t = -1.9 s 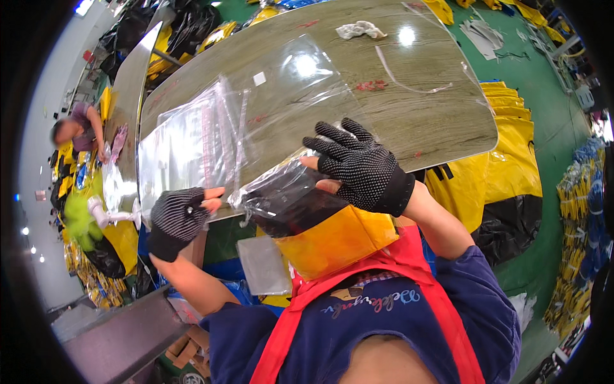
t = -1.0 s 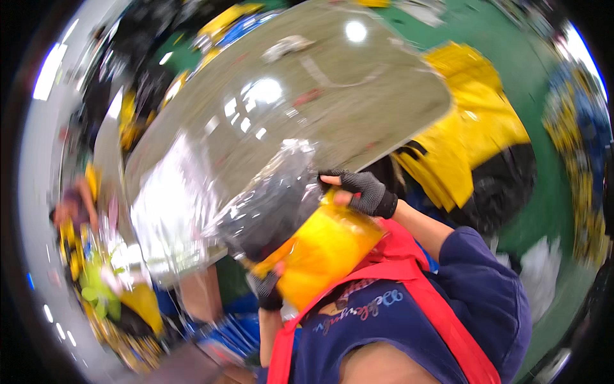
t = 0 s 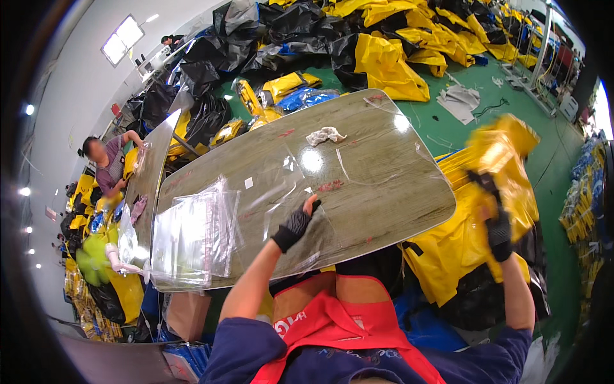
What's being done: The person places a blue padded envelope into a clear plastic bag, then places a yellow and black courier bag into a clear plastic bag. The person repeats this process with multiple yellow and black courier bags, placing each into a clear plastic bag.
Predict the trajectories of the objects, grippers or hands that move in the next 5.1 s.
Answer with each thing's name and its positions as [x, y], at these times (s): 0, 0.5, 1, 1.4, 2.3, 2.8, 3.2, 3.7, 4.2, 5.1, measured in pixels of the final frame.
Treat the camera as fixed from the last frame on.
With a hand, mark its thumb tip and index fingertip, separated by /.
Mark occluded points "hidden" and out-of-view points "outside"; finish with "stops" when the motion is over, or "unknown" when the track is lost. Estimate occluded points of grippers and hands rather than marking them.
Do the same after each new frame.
yellow and black courier bag: [491, 216] [289, 238] [307, 237] [296, 236] [290, 231] [294, 217] [306, 241] [311, 258] [316, 260] [300, 235]
left hand: [307, 205]/[314, 200] [202, 213]/[218, 209] [217, 226]/[212, 224] [231, 233]/[217, 230] [217, 233]/[201, 225] [301, 225]/[298, 200] [206, 253]/[202, 236] [355, 206]/[347, 169] [238, 289]/[230, 266] [265, 289]/[263, 262]
right hand: [475, 214]/[476, 206] [285, 364]/[274, 356] [427, 167]/[426, 169] [367, 210]/[380, 198] [380, 145]/[395, 135] [352, 162]/[348, 142] [416, 224]/[412, 208] [375, 206]/[379, 166] [385, 237]/[388, 189] [359, 188]/[371, 184]

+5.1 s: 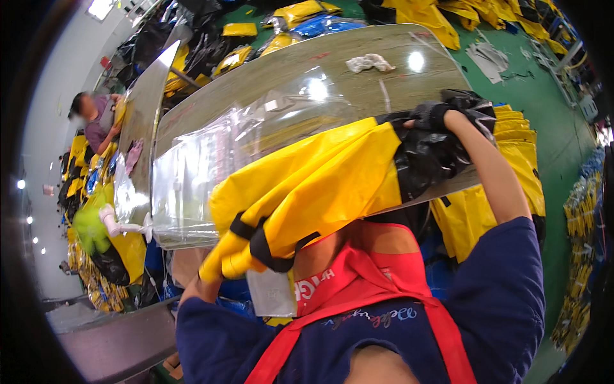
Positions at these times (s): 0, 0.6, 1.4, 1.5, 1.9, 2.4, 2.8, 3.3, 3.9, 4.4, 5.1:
yellow and black courier bag: [345, 178] [340, 183] [366, 179] [361, 174] [369, 179] [375, 171] [323, 192] [308, 195] [358, 185] [365, 192] [412, 150]
left hand: [295, 242]/[293, 209] [210, 227]/[218, 222] [262, 189]/[257, 166] [261, 190]/[254, 169] [249, 187]/[243, 170] [420, 171]/[413, 137] [379, 178]/[383, 150] [224, 209]/[217, 203] [365, 172]/[355, 137] [390, 164]/[394, 135] [350, 103]/[387, 127]
right hand: [404, 127]/[414, 123] [424, 135]/[431, 133] [417, 146]/[430, 140] [440, 152]/[449, 131] [465, 143]/[473, 150] [494, 159]/[501, 155] [384, 197]/[366, 177] [316, 205]/[326, 169] [312, 205]/[314, 178] [383, 222]/[394, 195] [454, 181]/[458, 165]

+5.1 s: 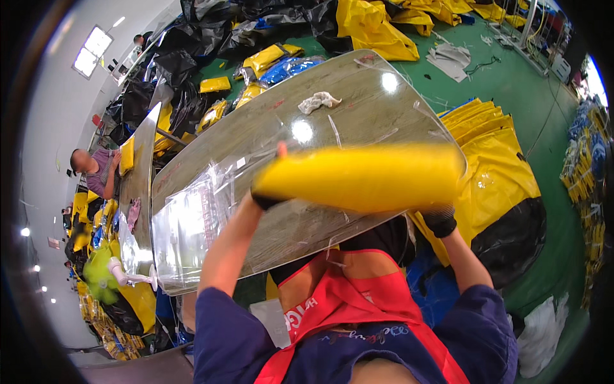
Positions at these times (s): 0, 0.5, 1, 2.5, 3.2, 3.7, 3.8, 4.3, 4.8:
yellow and black courier bag: [360, 179] [392, 186] [385, 193] [299, 288] [299, 293] [313, 286] stops
clear plastic bag with white sticker: [278, 211] [278, 211] [266, 196] [255, 214] [263, 210] [266, 209] [268, 207] [271, 206] [277, 210]
left hand: [293, 150]/[333, 162] [324, 117]/[315, 113] [278, 237]/[280, 215] [271, 257]/[275, 238] [259, 274]/[252, 256] [275, 274]/[258, 257] [275, 274]/[255, 257] [271, 276]/[253, 257] [273, 276]/[273, 266]
right hand: [412, 196]/[413, 180] [425, 229]/[421, 212] [430, 228]/[420, 214] [349, 304]/[348, 286] [333, 247]/[335, 243] [328, 230]/[350, 216] [326, 221]/[349, 214] [350, 229]/[347, 221] [359, 237]/[357, 237]

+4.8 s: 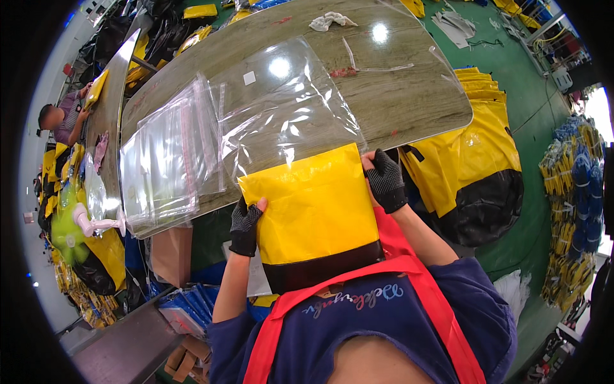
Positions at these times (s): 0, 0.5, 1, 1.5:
yellow and black courier bag: [312, 218] [322, 222] [321, 221] [325, 215]
clear plastic bag with white sticker: [290, 113] [300, 124] [304, 130] [309, 126]
left hand: [262, 202]/[261, 192] [281, 229]/[281, 215] [274, 223]/[272, 209] [274, 235]/[279, 219]
right hand: [364, 161]/[362, 162] [362, 195]/[361, 189] [359, 230]/[363, 194] [381, 195]/[377, 192]

